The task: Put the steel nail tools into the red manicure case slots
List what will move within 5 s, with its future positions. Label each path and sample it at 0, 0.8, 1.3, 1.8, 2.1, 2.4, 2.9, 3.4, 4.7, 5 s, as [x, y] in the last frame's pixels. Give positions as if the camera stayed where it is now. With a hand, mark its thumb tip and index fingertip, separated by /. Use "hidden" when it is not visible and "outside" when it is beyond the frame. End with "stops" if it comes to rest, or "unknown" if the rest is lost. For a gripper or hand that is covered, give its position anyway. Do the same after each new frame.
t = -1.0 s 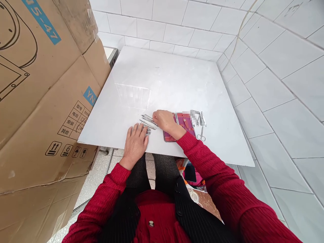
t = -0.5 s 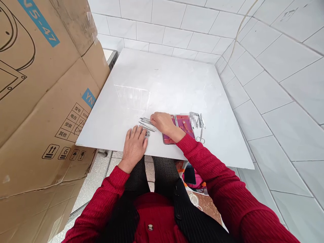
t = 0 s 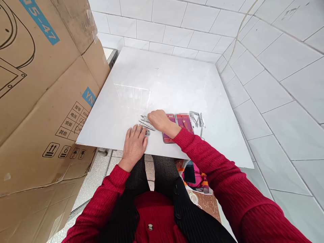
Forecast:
slim steel nail tool: [146, 117] [165, 117] [163, 117] [163, 119] [163, 121] [163, 122] [164, 123] [164, 124] hidden hidden
left hand: [146, 137]/[146, 129] [148, 139]/[152, 132] [163, 148]/[167, 142] stops
right hand: [151, 120]/[151, 121] [166, 122]/[163, 113] [166, 118]/[162, 111] [166, 116]/[161, 115] [166, 118]/[161, 116] [166, 120]/[161, 117] [166, 121]/[162, 120] [164, 120]/[160, 119] [154, 122]/[152, 125] [152, 122]/[150, 125]

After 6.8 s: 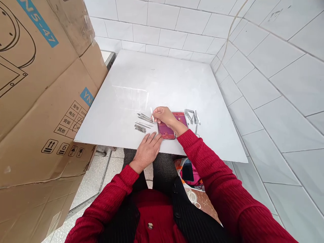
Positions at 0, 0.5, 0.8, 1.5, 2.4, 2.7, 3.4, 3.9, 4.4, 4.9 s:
flat steel nail file: [152, 115] [162, 115] [161, 116] [161, 117] [161, 122] stops
right hand: [152, 116]/[153, 116] [158, 114]/[162, 114] [159, 113]/[160, 107] [161, 113]/[158, 111] [164, 116]/[159, 117] [152, 122]/[151, 125] [154, 121]/[153, 124] [165, 120]/[163, 122] [165, 120]/[163, 122] [156, 122]/[154, 124]

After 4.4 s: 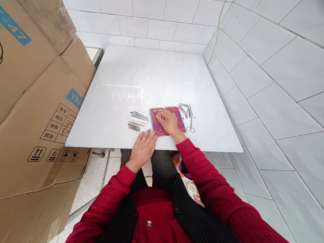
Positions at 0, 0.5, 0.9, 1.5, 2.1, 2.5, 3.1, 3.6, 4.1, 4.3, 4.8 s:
steel cuticle pusher: [136, 124] [136, 124] [134, 123] [144, 113] [155, 113] [155, 114] [156, 117] [156, 118] [156, 118] [156, 119] hidden
right hand: [158, 116]/[157, 119] [149, 120]/[148, 122] [138, 122]/[139, 124] [145, 117]/[142, 116] [155, 112]/[152, 102] [156, 114]/[153, 109] [156, 113]/[152, 113] [156, 114]/[152, 114] [156, 114]/[152, 114] [157, 113]/[153, 114] [146, 114]/[145, 117]

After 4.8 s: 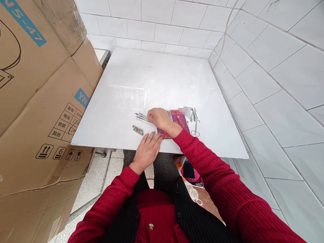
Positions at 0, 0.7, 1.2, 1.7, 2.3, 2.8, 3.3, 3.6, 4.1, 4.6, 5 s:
right hand: [151, 116]/[150, 119] [143, 116]/[144, 120] [144, 117]/[143, 118] [144, 118]/[143, 119] [144, 118]/[143, 119] [144, 117]/[144, 118] [144, 120]/[144, 117] stops

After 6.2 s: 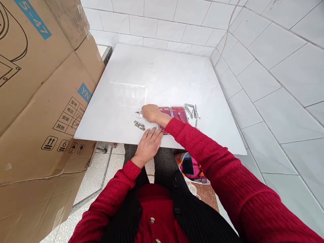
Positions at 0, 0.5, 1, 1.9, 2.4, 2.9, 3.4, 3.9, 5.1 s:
flat steel cuticle tool: hidden hidden [141, 112] [163, 108] [162, 112] [162, 115] [162, 115] hidden hidden
right hand: [146, 114]/[145, 114] [145, 115]/[144, 114] [145, 117]/[145, 115] [164, 107]/[161, 101] [163, 109]/[160, 105] [166, 108]/[160, 109] [166, 109]/[161, 111] [149, 118]/[149, 121] [149, 117]/[148, 118]

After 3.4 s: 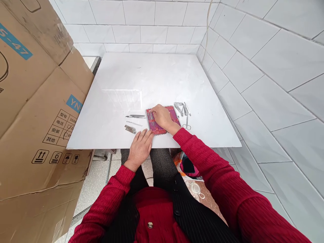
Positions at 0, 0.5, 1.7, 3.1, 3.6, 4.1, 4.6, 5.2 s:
thin steel pick: [134, 124] [134, 124] [134, 123] [153, 117] [154, 118] hidden hidden [154, 120]
thin steel ear pick: [132, 127] [132, 127] [132, 127] [132, 127] [132, 127] [135, 128] [139, 112] [156, 113]
right hand: [155, 111]/[151, 113] [139, 121]/[139, 124] [138, 121]/[138, 122] [155, 110]/[151, 109] [155, 111]/[152, 114] [138, 126]/[138, 128] [145, 117]/[143, 118] [157, 113]/[152, 106]

